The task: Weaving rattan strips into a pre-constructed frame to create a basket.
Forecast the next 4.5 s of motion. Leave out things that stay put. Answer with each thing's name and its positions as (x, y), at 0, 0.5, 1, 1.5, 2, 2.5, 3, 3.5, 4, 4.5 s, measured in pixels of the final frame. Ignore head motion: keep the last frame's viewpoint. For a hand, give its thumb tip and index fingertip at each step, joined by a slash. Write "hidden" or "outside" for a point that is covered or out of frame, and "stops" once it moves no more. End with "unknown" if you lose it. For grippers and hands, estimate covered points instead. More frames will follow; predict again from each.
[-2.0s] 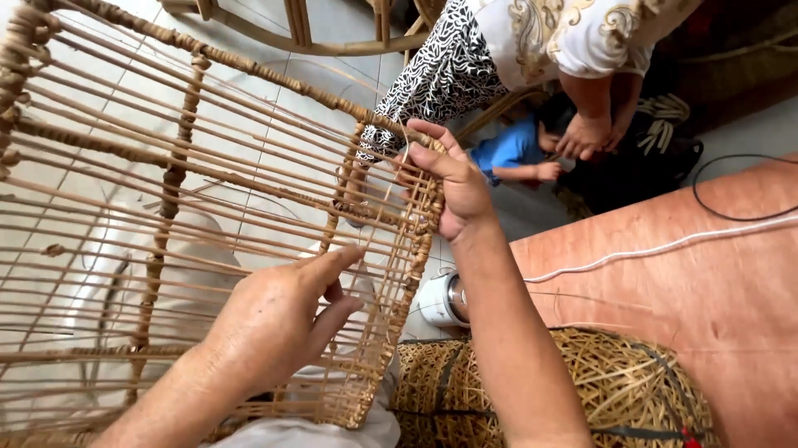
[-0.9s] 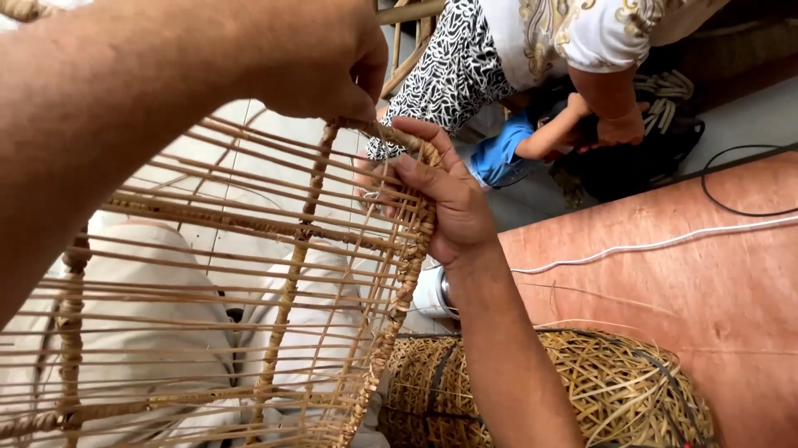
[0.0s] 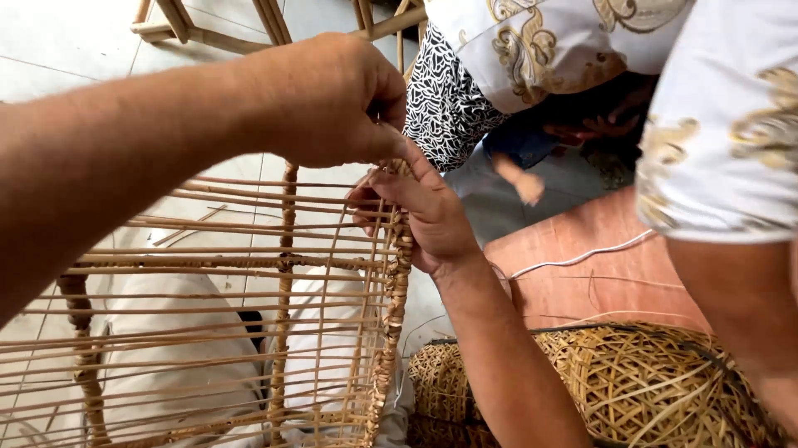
rattan basket frame: (181, 311) (175, 306) (189, 305) (183, 294) (182, 338) (187, 332) (186, 329) (180, 329) (186, 309) (189, 311)
thin rattan strip: (324, 292) (322, 284) (337, 288) (274, 262) (253, 292) (270, 299) (273, 295) (278, 288) (278, 274) (284, 274)
left hand: (392, 155)/(374, 154) (344, 132)/(304, 132) (398, 140)/(370, 125) (271, 107)/(256, 111) (249, 173)/(235, 179) (253, 180)/(240, 184) (256, 167)/(241, 173) (264, 152)/(248, 157) (262, 136)/(250, 140) (266, 133)/(256, 142)
right hand: (380, 180)/(370, 141) (370, 183)/(358, 144) (388, 175)/(373, 142) (332, 321)/(353, 247) (316, 361)/(329, 292) (321, 347)/(333, 297) (327, 337)/(333, 287) (320, 321)/(333, 273) (301, 347)/(328, 273) (311, 342)/(327, 276)

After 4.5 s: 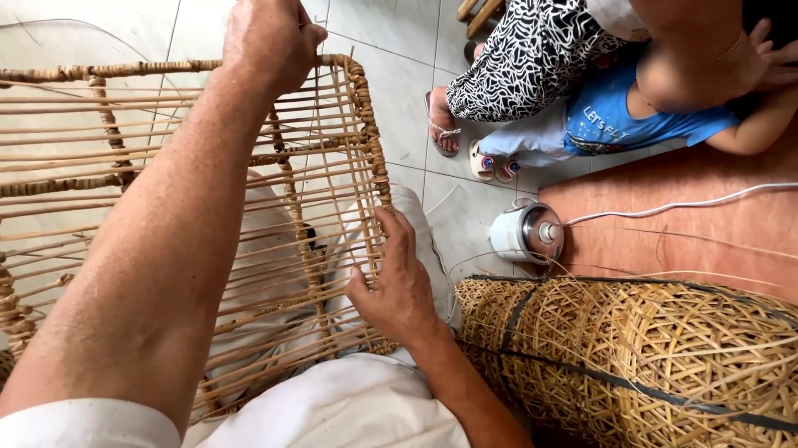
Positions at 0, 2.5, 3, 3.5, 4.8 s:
rattan basket frame: (237, 230) (238, 215) (228, 227) (221, 242) (211, 234)
right hand: (359, 275)/(380, 208) (384, 311)/(377, 258) (395, 297)/(385, 273) (400, 294)/(388, 274) (385, 295)/(365, 278)

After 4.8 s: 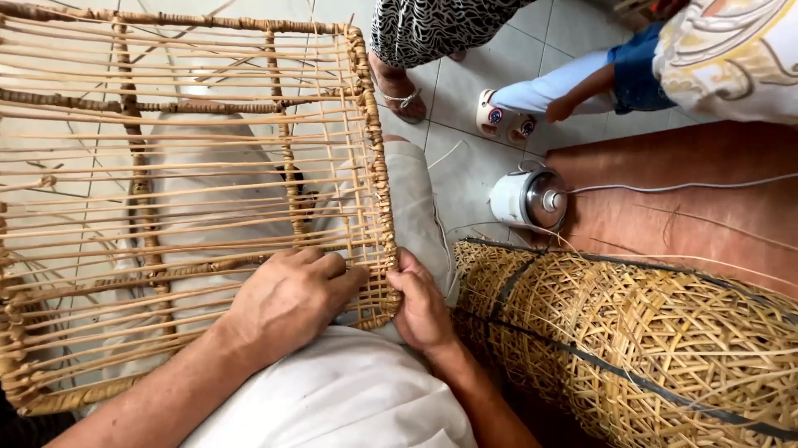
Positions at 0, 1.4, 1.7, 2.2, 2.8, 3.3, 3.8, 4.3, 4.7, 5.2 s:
rattan basket frame: (199, 193) (207, 180) (209, 181) (206, 180) (197, 182) (212, 178) (208, 186) (205, 206) stops
left hand: (351, 290)/(356, 278) (354, 293)/(354, 283) (356, 283)/(351, 282) (361, 290)/(356, 278) (369, 289)/(363, 272) (362, 325)/(365, 265) (356, 281)/(345, 265) (345, 255)/(343, 238) (350, 263)/(345, 237) (346, 258)/(347, 249)
right hand: (391, 275)/(370, 253) (393, 293)/(376, 233) (397, 293)/(374, 231) (400, 282)/(376, 227) (395, 281)/(375, 227) (400, 273)/(379, 222) (384, 278)/(374, 229) (381, 294)/(367, 246) (393, 236)/(377, 205) (372, 176)/(364, 194)

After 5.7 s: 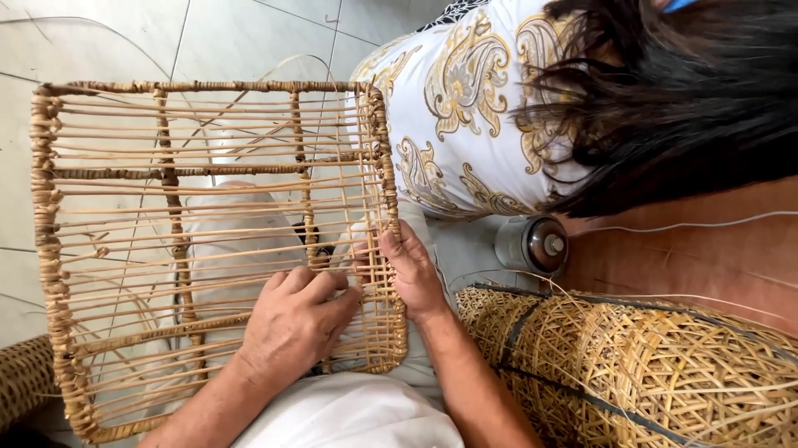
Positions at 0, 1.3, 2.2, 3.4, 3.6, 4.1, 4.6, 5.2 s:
thin rattan strip: (349, 224) (352, 225) (352, 217) (365, 221) (370, 223) (370, 214) (369, 219) (362, 209)
left hand: (350, 311)/(360, 291) (353, 284)/(346, 276) (347, 268)/(346, 262) (357, 237)/(354, 223) (358, 240)/(360, 231) (362, 224)/(351, 227) (318, 70)/(318, 33) (320, 55)/(317, 47)
right hand: (387, 236)/(371, 230) (394, 231)/(372, 225) (390, 236)/(374, 218) (394, 248)/(377, 222) (404, 233)/(378, 218) (390, 217)/(358, 209) (404, 223)/(368, 217) (403, 232)/(374, 225)

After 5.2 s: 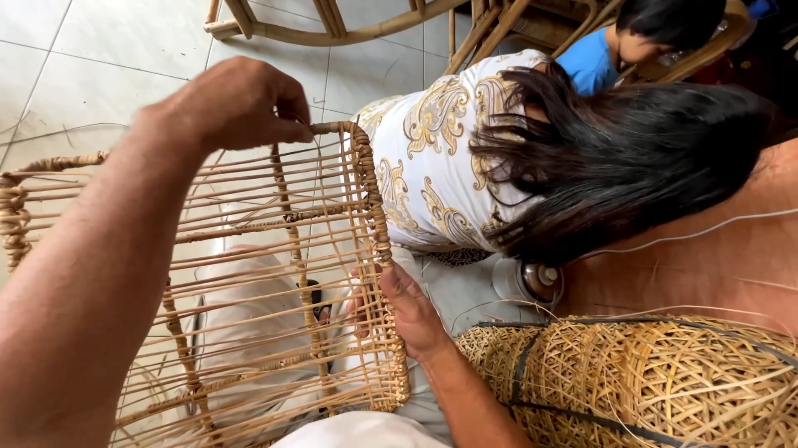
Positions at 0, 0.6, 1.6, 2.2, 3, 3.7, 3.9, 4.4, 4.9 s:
rattan basket frame: (218, 292) (217, 285) (221, 287) (215, 292) (217, 289) (215, 287) (215, 285) (212, 295) (191, 319)
thin rattan strip: (349, 261) (348, 265) (349, 258) (352, 258) (357, 259) (357, 263) (356, 261) (369, 272) (381, 296)
left hand: (301, 136)/(298, 129) (331, 109)/(317, 112) (329, 108)/(314, 112) (333, 110)/(318, 115) (332, 115)/(325, 119) (336, 118)/(327, 120) (335, 118)/(326, 120) (351, 127)/(338, 130) (380, 122)/(355, 124)
right hand: (388, 278)/(361, 275) (394, 272)/(362, 267) (387, 220)/(345, 237) (379, 201)/(338, 221) (377, 198)/(343, 204) (379, 172)/(351, 180) (379, 172)/(353, 184) (399, 164)/(358, 172) (426, 152)/(384, 123)

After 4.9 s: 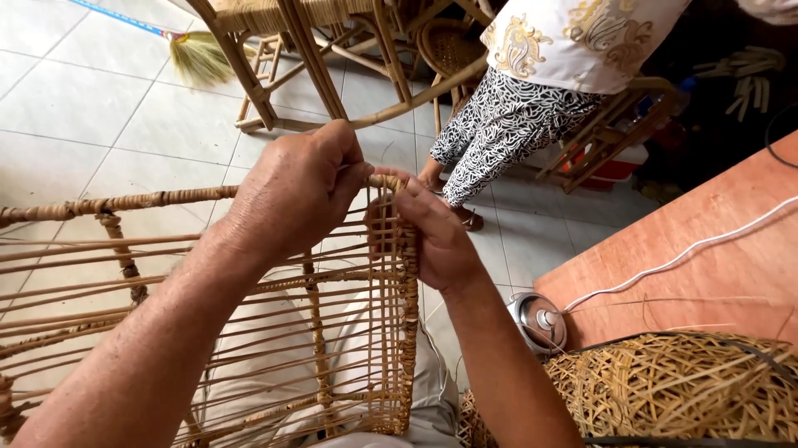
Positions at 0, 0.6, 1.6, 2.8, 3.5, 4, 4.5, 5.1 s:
rattan basket frame: (218, 330) (221, 329) (227, 324) (232, 304) (221, 317) (211, 320) stops
thin rattan strip: (370, 305) (376, 304) (368, 292) (362, 274) (353, 280) (350, 286) (354, 283) (352, 278)
left hand: (364, 171)/(346, 173) (378, 167)/(353, 171) (351, 149)/(341, 156) (331, 151)/(323, 161) (327, 139)/(323, 147) (323, 141)/(313, 143) (333, 140)/(321, 144) (337, 142)/(324, 145)
right hand: (402, 194)/(371, 177) (401, 169)/(374, 167) (383, 200)/(361, 171) (396, 306)/(360, 311) (378, 319)/(377, 267) (369, 304)/(391, 231) (368, 275)/(389, 208) (374, 264)/(397, 187)

